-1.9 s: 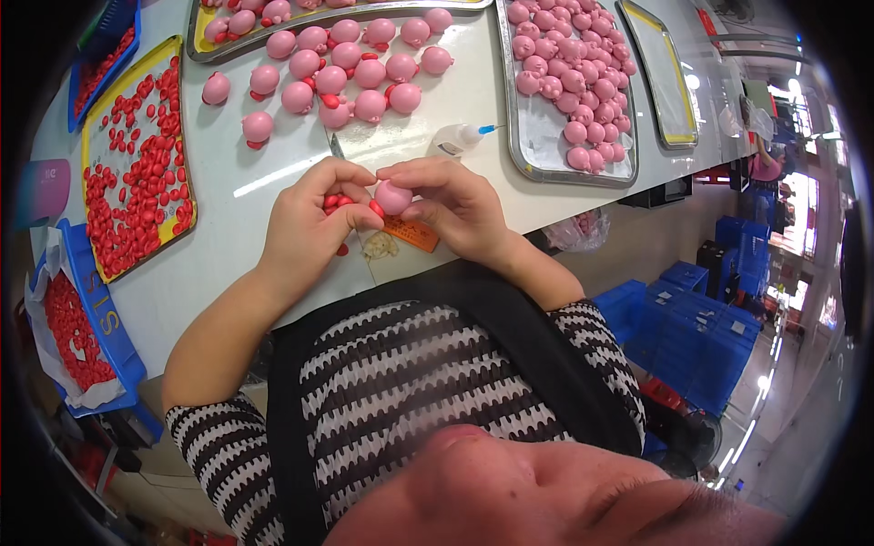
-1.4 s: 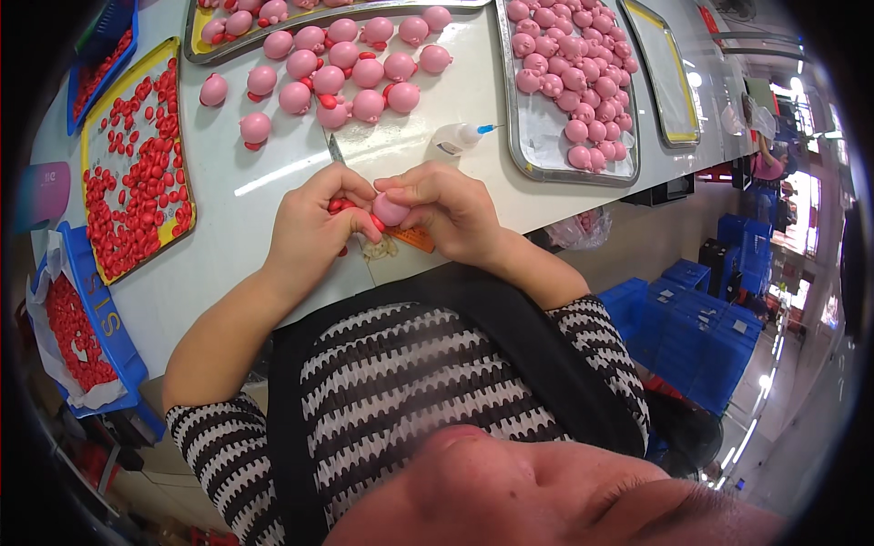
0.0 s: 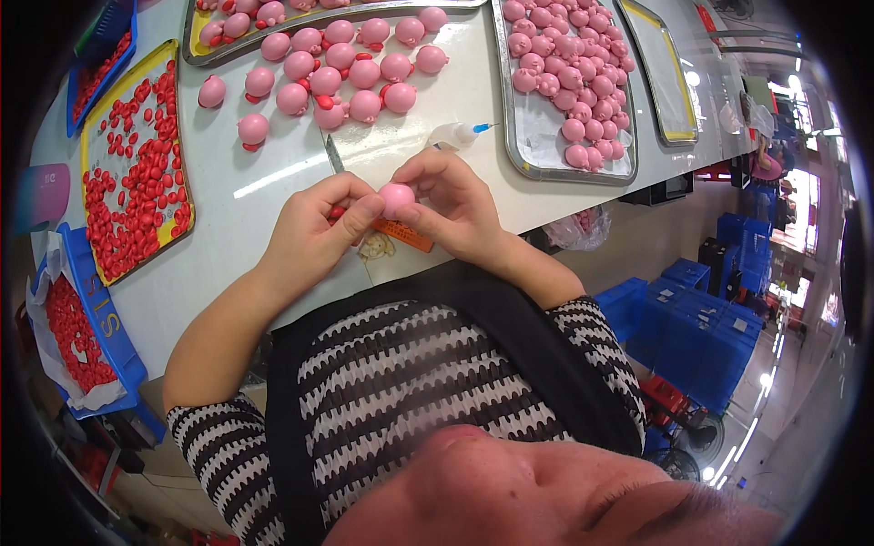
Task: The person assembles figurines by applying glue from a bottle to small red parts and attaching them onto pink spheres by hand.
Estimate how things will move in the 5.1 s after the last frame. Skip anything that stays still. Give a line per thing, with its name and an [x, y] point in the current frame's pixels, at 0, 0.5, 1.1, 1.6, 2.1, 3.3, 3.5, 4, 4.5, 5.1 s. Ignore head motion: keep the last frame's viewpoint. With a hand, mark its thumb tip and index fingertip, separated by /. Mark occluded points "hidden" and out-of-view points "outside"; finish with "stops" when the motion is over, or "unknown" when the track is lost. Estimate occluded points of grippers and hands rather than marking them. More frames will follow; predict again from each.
glue bottle with blue nozzle: [455, 136] [455, 136] [455, 136] [455, 136] [455, 136] [455, 136] [455, 136] [455, 136] [441, 137] [424, 148]
pink sphere figurine: [396, 201] [395, 202] [395, 204] [394, 205] [387, 192] [381, 178] [298, 99] [234, 71] stops
small red cap part: hidden hidden hidden hidden [363, 194] [305, 131] [296, 121] hidden hidden hidden
bunch of small red parts: [337, 213] [336, 213] [336, 213] [335, 214] hidden [316, 205] [284, 177] [321, 207] [326, 222] [313, 206]
left hand: [381, 201]/[376, 215] [379, 204]/[375, 215] [377, 203]/[373, 214] [376, 204]/[372, 216] [367, 206]/[362, 189] [357, 192]/[356, 192] [280, 121]/[306, 130] [332, 166]/[352, 156] [341, 179]/[357, 182] [331, 161]/[355, 157]
right hand: [399, 218]/[397, 177] [402, 215]/[398, 179] [398, 221]/[395, 181] [395, 221]/[392, 184] [393, 217]/[385, 170] [392, 202]/[381, 159] [396, 198]/[382, 160] [474, 169]/[528, 133] [431, 155]/[439, 129] [410, 165]/[412, 135]

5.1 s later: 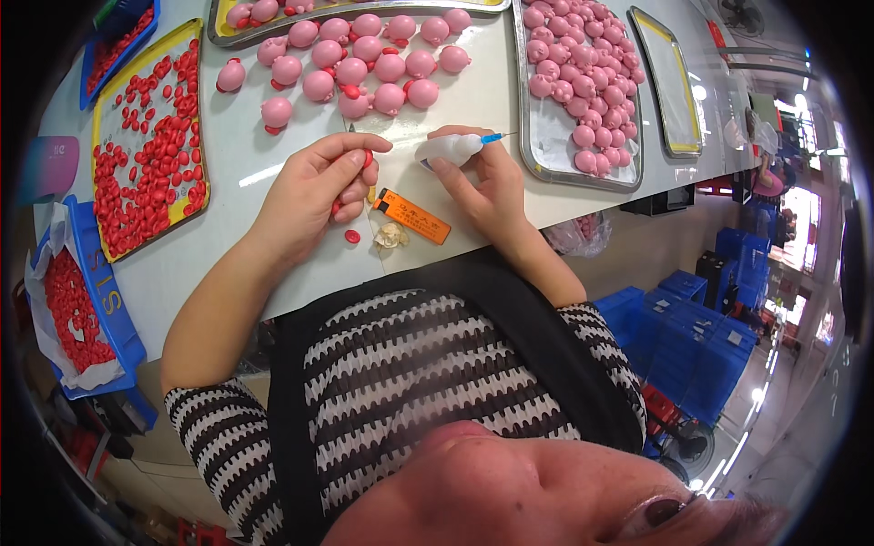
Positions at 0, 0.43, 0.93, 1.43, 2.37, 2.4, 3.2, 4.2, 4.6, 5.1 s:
glue bottle with blue nozzle: [455, 149] [465, 142] [444, 151] [425, 160] [495, 165] [498, 165] [495, 179] [440, 217] [434, 215] [444, 208]
bunch of small red parts: [341, 198] [350, 159] [316, 157] [259, 189] [335, 207] [337, 206] [306, 185] [305, 205] [306, 204] [313, 202]
left hand: [363, 154]/[387, 152] [365, 152]/[386, 139] [345, 147]/[358, 142] [296, 178]/[321, 166] [359, 169]/[384, 164] [361, 169]/[386, 159] [357, 167]/[372, 143] [346, 201]/[342, 171] stops
right hand: [440, 164]/[443, 135] [446, 159]/[451, 132] [429, 165]/[433, 137] [407, 181]/[408, 146] [487, 190]/[490, 140] [490, 191]/[494, 142] [488, 216]/[495, 157] [429, 228]/[447, 199] [420, 226]/[436, 197] [432, 216]/[447, 192]

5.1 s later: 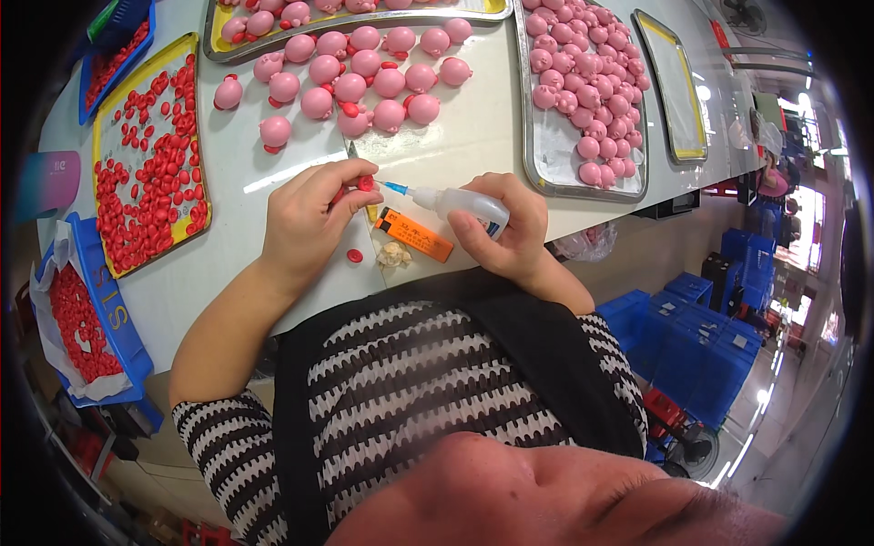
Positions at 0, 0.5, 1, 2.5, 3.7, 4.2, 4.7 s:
glue bottle with blue nozzle: [463, 206] [458, 202] [527, 148] [488, 154] stops
pink sphere figurine: hidden hidden hidden [418, 204] [426, 206] [401, 169] [316, 71]
small red cap part: [365, 182] [366, 178] hidden [395, 213] [406, 210] hidden hidden
bunch of small red parts: [337, 197] [339, 193] hidden [360, 218] [376, 220] [356, 213] [336, 207]
right hand: [451, 214]/[466, 192] [450, 211]/[461, 190] [509, 165]/[523, 130] [423, 222]/[423, 184] [424, 230]/[430, 191] [424, 225]/[424, 174] [492, 227]/[496, 208]

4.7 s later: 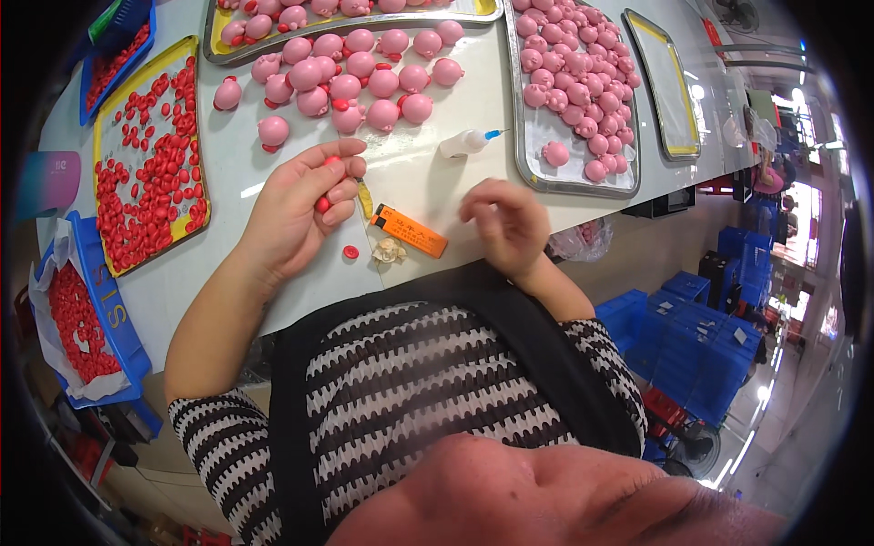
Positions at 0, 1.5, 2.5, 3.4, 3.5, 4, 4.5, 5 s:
glue bottle with blue nozzle: [466, 143] [442, 164] [444, 154] [454, 177] [452, 179] [448, 177] [451, 181] [452, 183]
bunch of small red parts: [326, 191] [331, 212] [319, 175] [331, 179] [334, 180] stops
left hand: [339, 157]/[360, 147] [355, 155]/[380, 156] [353, 165]/[364, 150] [361, 166]/[365, 148] [364, 168]/[362, 148] [365, 169]/[364, 154] stops
right hand: [472, 207]/[474, 188] [431, 183]/[427, 148] [440, 170]/[444, 138] [444, 189]/[453, 162] [441, 189]/[452, 165] [434, 186]/[450, 167] [439, 183]/[451, 170] [440, 181]/[452, 169]

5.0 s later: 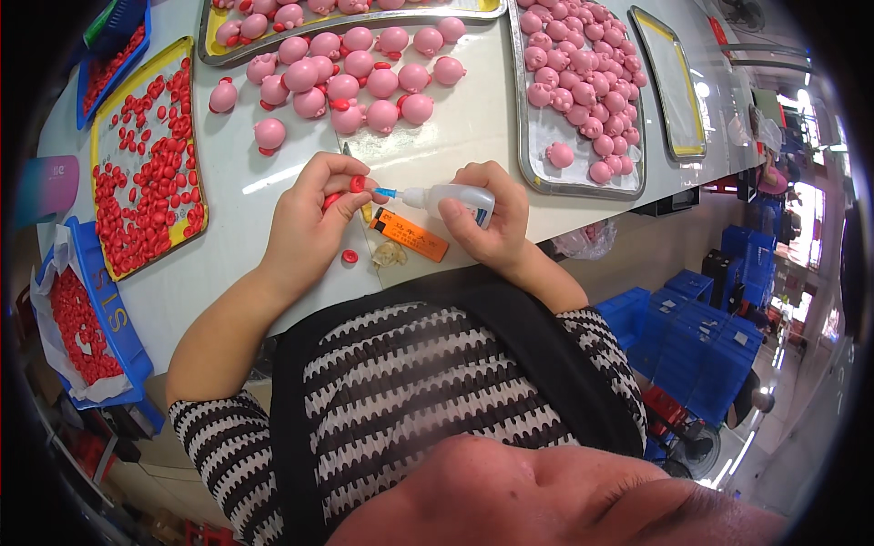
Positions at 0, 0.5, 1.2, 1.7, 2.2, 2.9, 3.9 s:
glue bottle with blue nozzle: [452, 202] [465, 181] [455, 160] stops
pink sphere figurine: [560, 154] [560, 154] [561, 154] [562, 154] [417, 251] [431, 242] [414, 237]
small red cap part: [356, 184] [357, 177] [365, 184] [369, 191] [377, 213] [384, 212] [395, 239]
bunch of small red parts: [332, 201] [332, 196] [334, 201] [334, 206] [338, 220] [346, 218] hidden
left hand: [362, 192]/[358, 176] [362, 186]/[364, 169] [368, 192]/[376, 177] [371, 197]/[376, 179] [381, 229]/[378, 202] [389, 230]/[387, 205] [396, 254]/[393, 229]
right hand: [439, 203]/[453, 188] [458, 184]/[468, 168] [523, 141]/[536, 107] [556, 164]/[565, 140] [418, 272]/[401, 230] [433, 257]/[414, 226] [406, 264]/[413, 217]

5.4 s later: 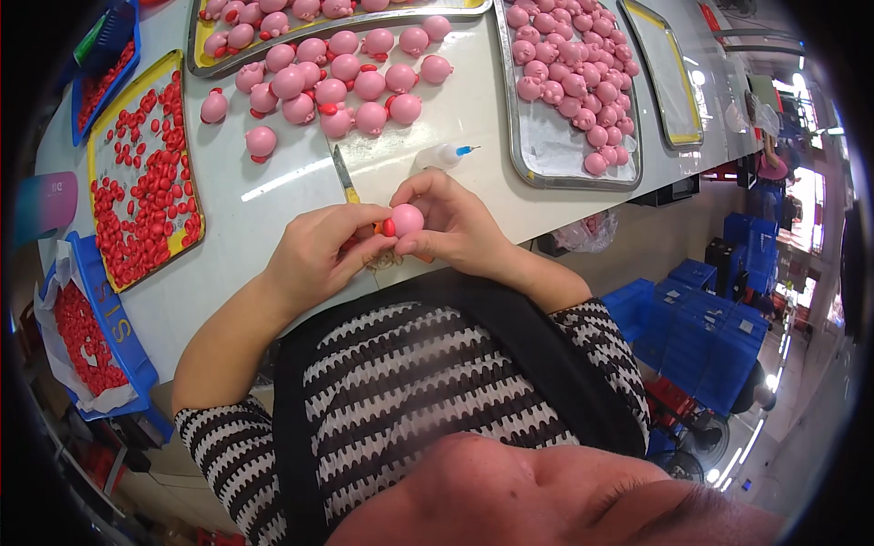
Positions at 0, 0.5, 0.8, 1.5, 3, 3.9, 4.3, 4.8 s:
glue bottle with blue nozzle: [438, 158] [438, 158] [438, 158] [438, 158] [421, 175] [411, 185] [438, 180] [443, 180]
pink sphere figurine: [406, 220] [396, 212] [395, 217] [384, 192] [287, 153] stops
small red cap part: [389, 227] [378, 215] [379, 220] [362, 189] [303, 159] stops
bunch of small red parts: hidden hidden hidden [322, 214] [332, 228] [318, 207] [312, 198] hidden
right hand: [399, 247]/[396, 201] [401, 236]/[387, 191] [400, 239]/[388, 201] [401, 232]/[394, 182] [412, 201]/[411, 159] [409, 205]/[407, 165] [425, 201]/[438, 163] [428, 203]/[444, 160]

